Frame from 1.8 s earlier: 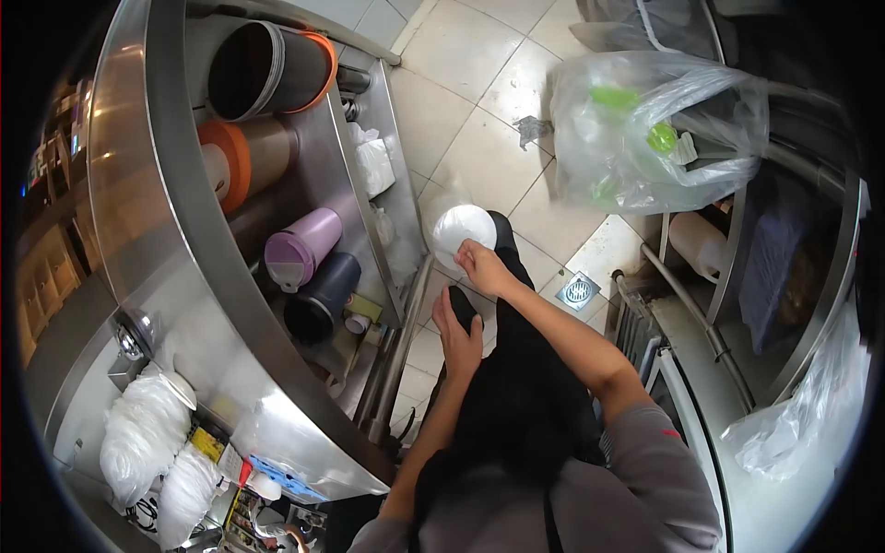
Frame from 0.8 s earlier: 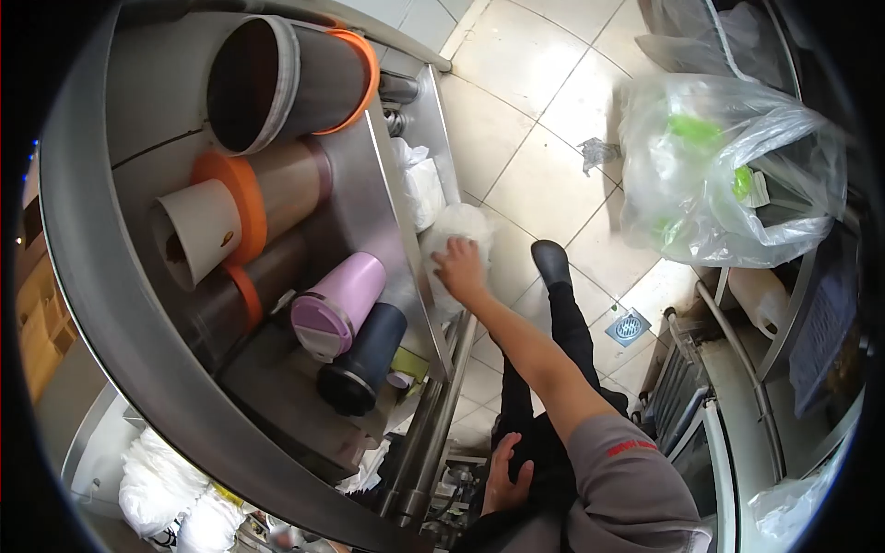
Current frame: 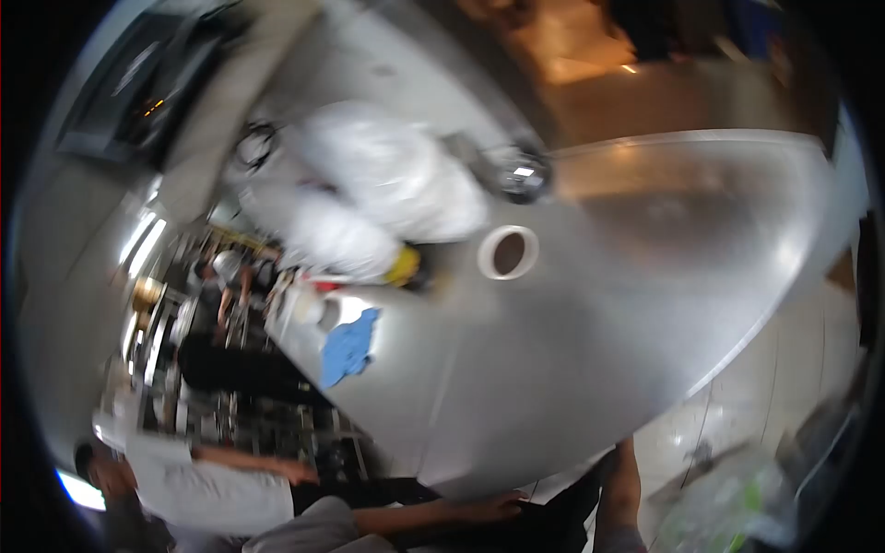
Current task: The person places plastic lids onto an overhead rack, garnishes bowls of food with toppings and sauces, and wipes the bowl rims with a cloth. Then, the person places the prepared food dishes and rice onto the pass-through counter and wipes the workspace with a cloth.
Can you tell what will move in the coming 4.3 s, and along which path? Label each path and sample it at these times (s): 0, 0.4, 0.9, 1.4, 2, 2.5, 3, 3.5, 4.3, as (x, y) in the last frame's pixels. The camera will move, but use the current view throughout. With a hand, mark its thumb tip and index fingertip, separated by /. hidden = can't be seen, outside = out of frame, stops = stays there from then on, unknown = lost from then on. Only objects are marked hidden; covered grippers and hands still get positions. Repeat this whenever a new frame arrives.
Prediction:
blue cloth: (348, 347) (348, 347) (348, 347) (345, 340) (344, 339) (307, 355) (286, 320) (279, 310) (286, 308)
white bowl of fried eggplant: hidden (270, 302) (270, 302) (270, 302) (270, 302) (269, 302) (262, 327) (273, 340) (276, 340)
left hand: (517, 511)/(525, 496) (437, 475)/(443, 465) (388, 481)/(393, 483) (314, 401)/(324, 405) (266, 327)/(272, 325) (263, 314)/(270, 315) (255, 340)/(263, 341) (265, 351)/(273, 349) (268, 347)/(276, 346)
right hand: (618, 405)/(629, 395) (609, 491)/(616, 485) (304, 393)/(315, 376) (323, 365)/(329, 339) (327, 353)/(331, 341) (297, 367)/(295, 358) (276, 308)/(276, 306) (271, 317)/(276, 318) (277, 319)/(284, 317)

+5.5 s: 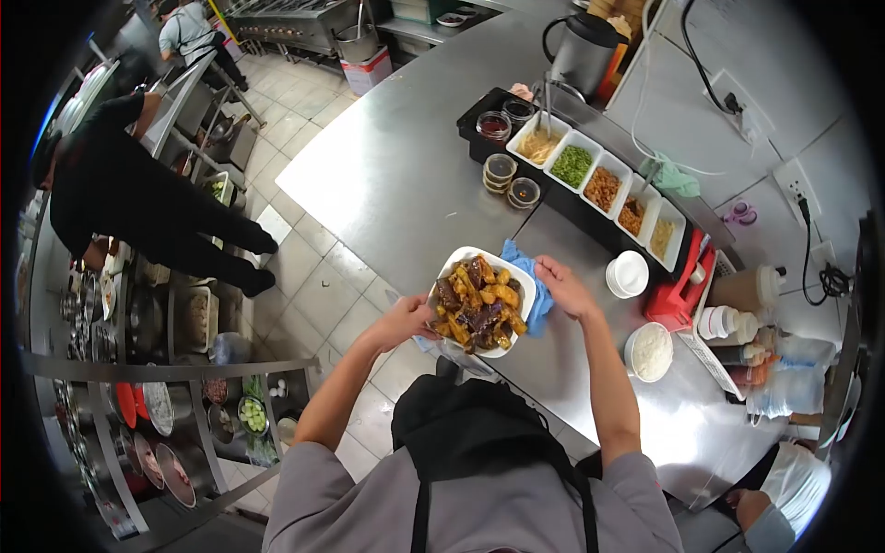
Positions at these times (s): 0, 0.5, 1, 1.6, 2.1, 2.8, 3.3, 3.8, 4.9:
blue cloth: (527, 281) (554, 335) (549, 310) (529, 340) (552, 353) stops
white bowl of fried eggplant: (480, 301) (500, 298) (493, 294) (490, 290) (496, 288) (519, 285) (568, 274) (584, 266) (584, 268)
left hand: (430, 311)/(445, 307) (444, 290)/(450, 309) (465, 250)/(467, 253) (447, 307)/(451, 292) (454, 315)/(460, 293) (474, 320)/(478, 292) (521, 304)/(527, 275) (544, 286)/(547, 271) (545, 289)/(548, 272)
right hand: (535, 269)/(528, 271) (555, 341)/(559, 326) (551, 313)/(551, 297) (528, 351)/(532, 334) (681, 252)/(680, 246) (660, 245)/(661, 239) (655, 243)/(656, 235) (649, 246)/(646, 239) (656, 243)/(656, 237)

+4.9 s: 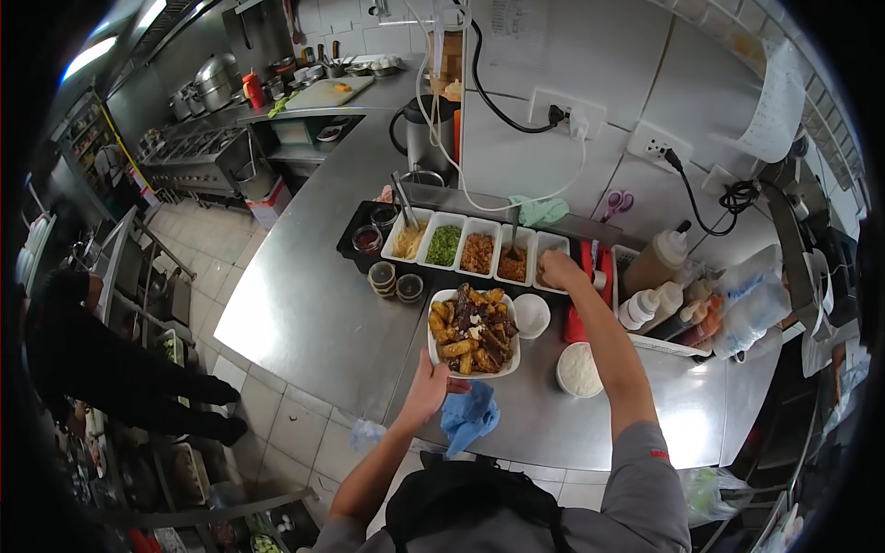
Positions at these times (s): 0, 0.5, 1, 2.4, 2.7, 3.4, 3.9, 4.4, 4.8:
blue cloth: (469, 416) (469, 416) (469, 416) (463, 401) (469, 393) stops
white bowl of fried eggplant: (473, 332) (470, 333) (470, 335) (338, 360) (318, 325) (313, 297) (320, 293) (324, 292) (326, 302)
small sauce spoon: hidden hidden hidden hidden hidden (353, 237) (307, 267) (341, 247) (359, 241)
left hand: (444, 363)/(445, 348) (441, 364)/(442, 349) (443, 361)/(447, 349) (310, 393)/(316, 375) (287, 350)/(294, 334) (283, 320)/(295, 308) (292, 313)/(303, 300) (295, 313)/(305, 299) (294, 323)/(302, 308)
right hand: (547, 274)/(545, 269) (544, 271)/(544, 264) (480, 319)/(479, 317) (468, 383)/(474, 378) (370, 243)/(387, 241) (360, 250)/(368, 249) (325, 277)/(332, 282) (357, 257)/(361, 271) (379, 258)/(392, 264)

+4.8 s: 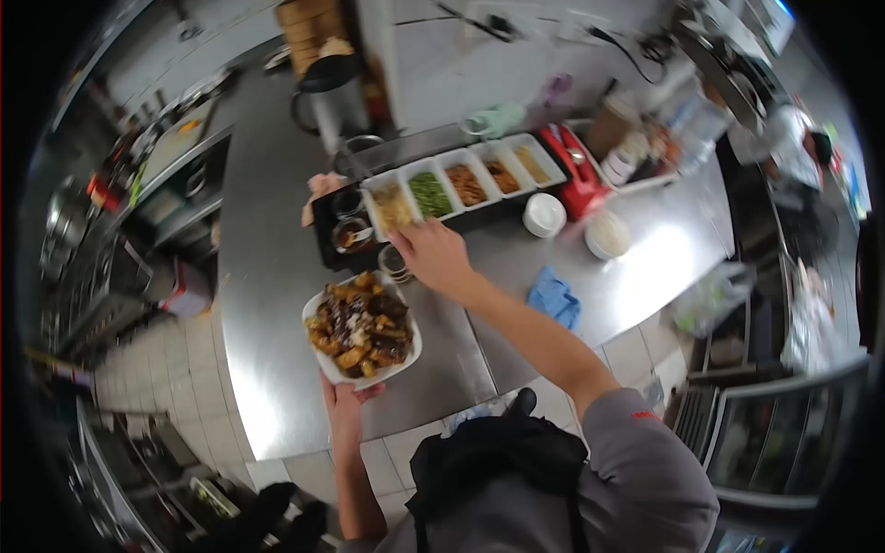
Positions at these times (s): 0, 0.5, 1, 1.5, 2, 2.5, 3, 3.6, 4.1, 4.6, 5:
blue cloth: (553, 299) (608, 325) (726, 385) (731, 315) (732, 225) (726, 221) (725, 236) (721, 230) (725, 241) (736, 269) (739, 234)
white bowl of fried eggplant: (361, 328) (468, 341) (668, 317) (722, 289) (729, 261) (709, 237) (701, 221) (697, 223) (706, 220) stops
left hand: (347, 376)/(337, 355) (445, 395)/(432, 359) (658, 345)/(656, 322) (716, 295)/(713, 281) (724, 255)/(719, 242) (712, 242)/(702, 229) (708, 240)/(696, 231) (692, 205)/(686, 210) (715, 238)/(708, 237) (729, 271)/(724, 264) (692, 192)/(687, 192)
right hand: (400, 239)/(412, 238) (608, 348)/(605, 335) (744, 382)/(735, 375) (736, 304)/(729, 301) (734, 221)/(725, 225) (723, 213)/(712, 211) (728, 232)/(717, 233) (720, 221)/(711, 224) (725, 239)/(719, 238) (735, 263)/(731, 262) (731, 239)/(731, 235)

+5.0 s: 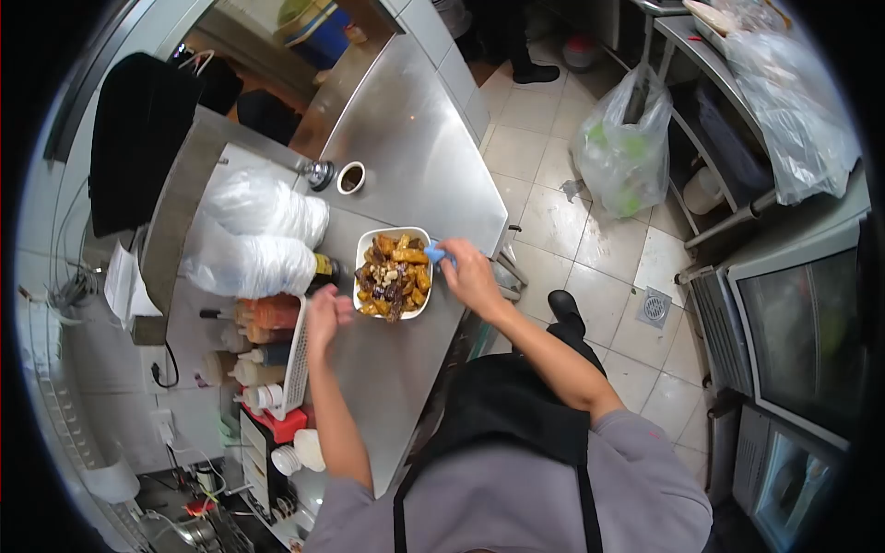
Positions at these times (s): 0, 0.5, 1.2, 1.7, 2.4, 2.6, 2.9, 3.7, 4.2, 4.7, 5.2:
blue cloth: (436, 253) (441, 305) (511, 251) (500, 207) (372, 333) (350, 329) (328, 424) (325, 435) stops
white bowl of fried eggplant: (393, 274) (390, 273) (396, 182) (392, 153) stops
white bowl of roast chicken: (300, 552) (300, 552) (300, 552) (300, 552) (300, 552) (300, 552) (300, 552) outside (335, 520) (341, 472) (337, 467)
squeeze bottle of yellow oil with white-wrapped neck: (263, 397) (263, 397) (263, 397) (263, 397) (263, 397) (263, 397) (263, 397) (258, 399) (248, 448) (294, 438) (317, 432)
left hand: (332, 292)/(338, 285) (388, 329)/(385, 307) (413, 219)/(404, 209) (435, 228)/(446, 218) (392, 335)/(395, 334) (358, 416)/(357, 405) (325, 544)/(330, 536) outside (361, 541)/(350, 528) (365, 489)/(346, 473) (359, 484)/(346, 466)
right hand: (446, 260)/(440, 250) (449, 287)/(449, 278) (524, 218)/(512, 218) (514, 186)/(505, 192) (406, 326)/(380, 328) (381, 318)/(363, 315) (355, 402)/(348, 402) (260, 416)/(247, 399) (264, 468)/(224, 450) (312, 466)/(290, 469) (333, 451)/(294, 440)

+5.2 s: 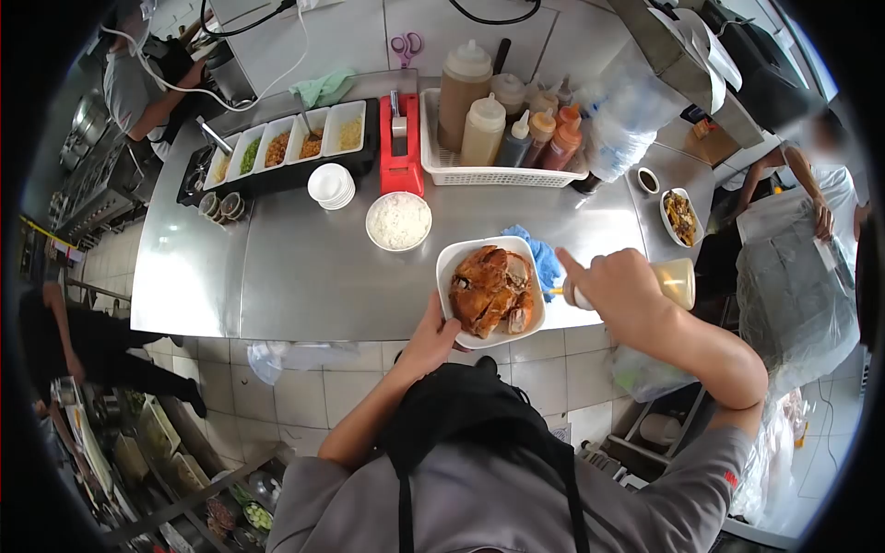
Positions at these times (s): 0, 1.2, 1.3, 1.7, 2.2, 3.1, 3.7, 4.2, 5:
blue cloth: (536, 259) (536, 259) (536, 259) (536, 259) (536, 259) (536, 259) (536, 259) (536, 259) (549, 244)
white bowl of roast chicken: (489, 290) (454, 289) (450, 278) (405, 258) (365, 294) (448, 273) (452, 264) (473, 225) (482, 265)
squeeze bottle of yellow oil with white-wrapped neck: (636, 285) (600, 294) (602, 288) (477, 123) (451, 136) stops
squeeze bottle of dark sauce: (513, 144) (513, 144) (513, 144) (516, 141) (521, 138) (551, 216) (575, 229) (540, 129) (522, 139)
left hand: (456, 321)/(451, 288) (416, 307)/(422, 268) (414, 302)/(421, 264) (361, 300)/(361, 259) (334, 350)/(327, 316) (414, 318)/(404, 279) (417, 307)/(409, 271) (436, 275)/(424, 237) (450, 305)/(441, 272)
right hand: (608, 303)/(568, 242) (549, 305)/(519, 226) (554, 306)/(533, 219) (445, 134)/(506, 81) (503, 144)/(528, 121) (547, 235)/(514, 223) (566, 248)/(538, 234) (532, 138)/(554, 111) (550, 256)/(553, 254)

